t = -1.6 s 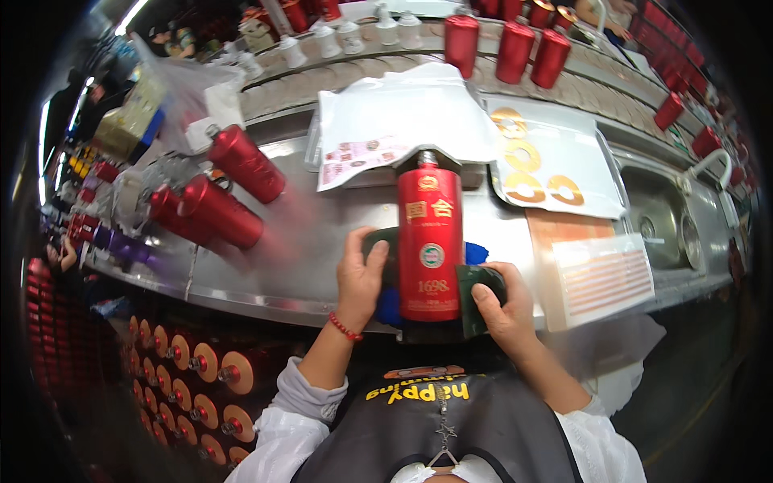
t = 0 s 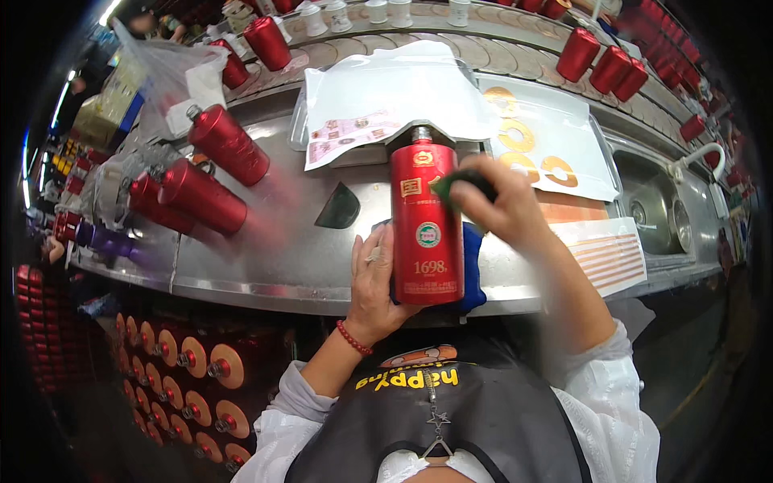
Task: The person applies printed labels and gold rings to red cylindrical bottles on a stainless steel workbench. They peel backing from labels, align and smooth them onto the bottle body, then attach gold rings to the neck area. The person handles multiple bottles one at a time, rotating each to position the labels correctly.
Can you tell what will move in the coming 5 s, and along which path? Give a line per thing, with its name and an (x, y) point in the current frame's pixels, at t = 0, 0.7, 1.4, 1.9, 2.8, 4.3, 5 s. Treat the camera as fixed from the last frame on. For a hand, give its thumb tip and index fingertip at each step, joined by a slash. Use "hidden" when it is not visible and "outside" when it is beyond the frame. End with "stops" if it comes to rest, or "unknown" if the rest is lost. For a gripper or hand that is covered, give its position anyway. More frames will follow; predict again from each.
red bottle with gold 1698 label: (426, 221) (426, 215) (420, 226) (426, 222) (429, 199) (426, 219) (426, 222)
dark green flat scraper: (461, 187) (491, 207) (489, 154) (473, 286) hidden hidden hidden
thin gold decal strip: hidden hidden hidden hidden hidden (573, 200) (432, 296)
left hand: (434, 300)/(387, 227) (444, 296)/(461, 253) (428, 305)/(383, 224) (404, 297)/(387, 219) (413, 286)/(394, 233) (418, 292)/(380, 229) (408, 294)/(397, 295)
right hand: (456, 192)/(457, 178) (490, 187)/(488, 183) (500, 192)/(493, 163) (468, 276)/(466, 263) (413, 292)/(396, 265) (583, 213)/(583, 210) (452, 299)/(465, 292)

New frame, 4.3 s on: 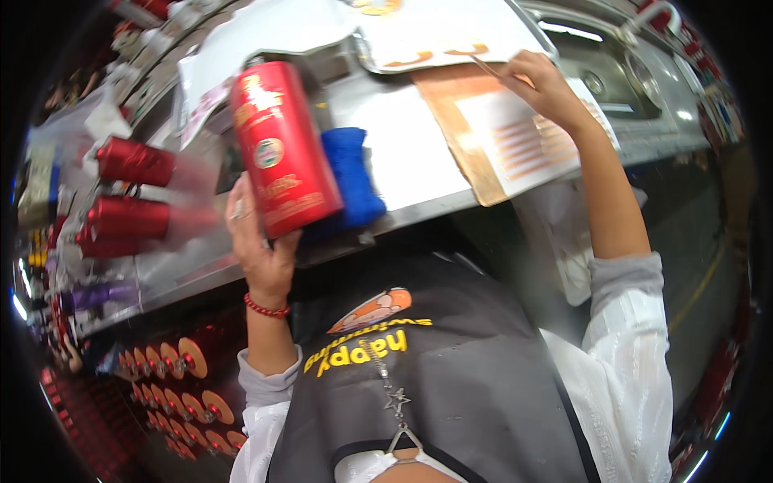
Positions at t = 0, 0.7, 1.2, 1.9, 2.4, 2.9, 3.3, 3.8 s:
thin gold decal strip: (489, 69) (305, 228) (307, 224) (309, 226) (310, 225) (318, 222) stops
left hand: (303, 228)/(248, 178) (279, 234)/(276, 238) (282, 226)/(278, 238) (283, 230)/(279, 242) (278, 229)/(283, 241) (289, 230)/(291, 236) (299, 262)/(277, 234) (305, 254)/(304, 247)
right hand: (507, 80)/(506, 77) (327, 224)/(337, 210) (325, 220)/(347, 208) (326, 220)/(349, 210) (332, 218)/(351, 209) (337, 214)/(358, 204) (339, 214)/(362, 202) (330, 220)/(350, 213)

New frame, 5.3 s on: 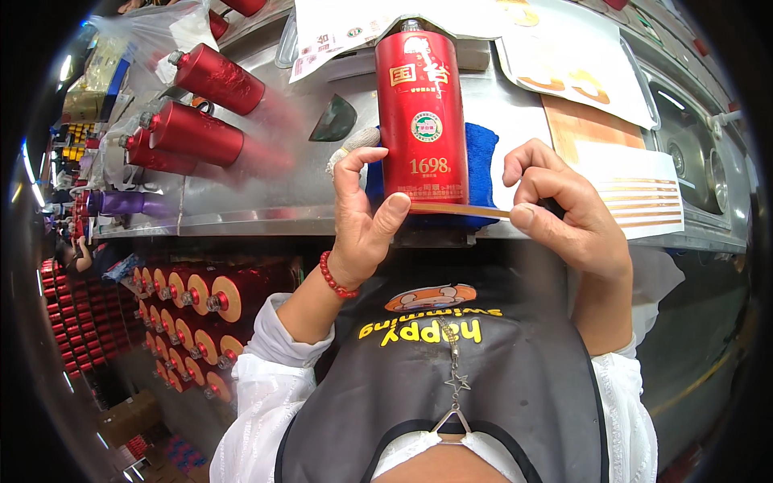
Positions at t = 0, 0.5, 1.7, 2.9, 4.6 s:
red bottle with gold 1698 label: (422, 118) (422, 117) (420, 101) (420, 118) (423, 115)
thin gold decal strip: (457, 209) (456, 206) (491, 201) (454, 204) (466, 202)
left hand: (407, 198)/(383, 148) (408, 203)/(384, 147) (453, 207)/(461, 179) (399, 232)/(413, 235) (422, 220)/(437, 228)
right hand: (513, 222)/(532, 223) (509, 210)/(525, 213) (509, 200)/(526, 204) (502, 209)/(521, 212) (485, 207)/(497, 207)

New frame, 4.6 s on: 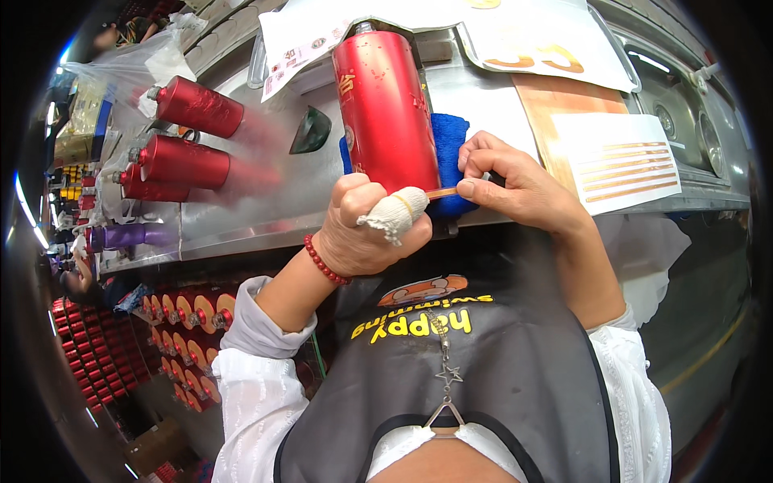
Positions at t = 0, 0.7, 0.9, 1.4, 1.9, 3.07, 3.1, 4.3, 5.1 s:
thin gold decal strip: (441, 193) (436, 195) (425, 199) (418, 204) (413, 201) (407, 203) (406, 203) (413, 200) (399, 204)
left hand: (401, 217)/(416, 223) (401, 219)/(419, 223) (390, 226)/(400, 227) (389, 227)/(399, 234) (417, 206)/(389, 138) (424, 205)/(357, 130) (424, 206)/(356, 130) (385, 196)/(343, 138) (417, 206)/(339, 132)
right hand: (460, 195)/(474, 193) (453, 197)/(469, 190) (446, 199)/(458, 193) (443, 205)/(457, 199) (438, 205)/(452, 199) (448, 204)/(472, 199) (448, 204)/(472, 199) (446, 196)/(467, 194) (441, 200)/(459, 196)

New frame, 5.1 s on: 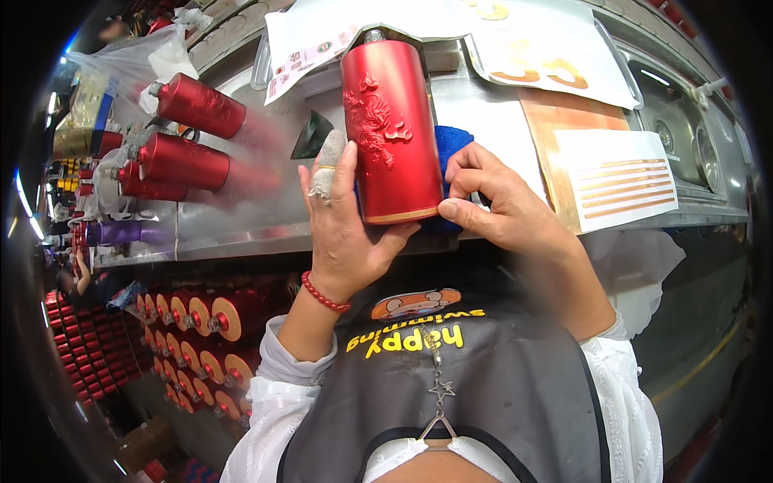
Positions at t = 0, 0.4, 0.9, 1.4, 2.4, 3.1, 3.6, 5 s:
red bottle with gold 1698 label: (391, 130) (393, 131) (391, 130) (391, 130) (391, 116) (395, 122) (392, 127) (354, 191)
left hand: (420, 219)/(346, 141) (379, 226)/(346, 150) (375, 229)/(346, 187) (376, 210)/(368, 178) (420, 215)/(392, 148) (424, 211)/(392, 148) (405, 219)/(355, 161) (317, 81)/(338, 104)
right hand: (444, 213)/(462, 211) (448, 223)/(467, 212) (441, 225)/(455, 214) (443, 225)/(457, 213) (438, 194)/(434, 166) (441, 203)/(437, 176) (449, 204)/(442, 178) outside

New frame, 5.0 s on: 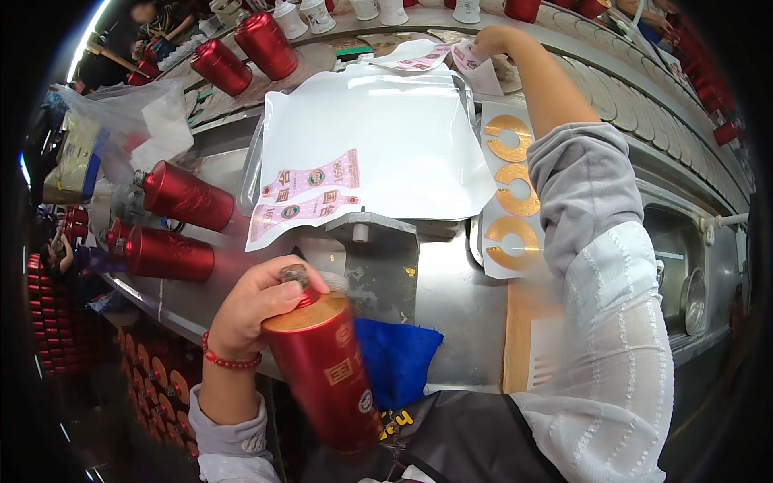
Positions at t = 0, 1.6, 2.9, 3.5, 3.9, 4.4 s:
red bottle with gold 1698 label: (324, 368) outside (211, 418) hidden hidden hidden
pink printed label sheets: (473, 63) (226, 188) (179, 283) (220, 342) (218, 305) (214, 308)
right hand: (472, 52)/(473, 49) (189, 145)/(197, 137) (131, 269)/(129, 254) (158, 317)/(160, 305) (187, 228)/(187, 217) (157, 170)/(176, 143)

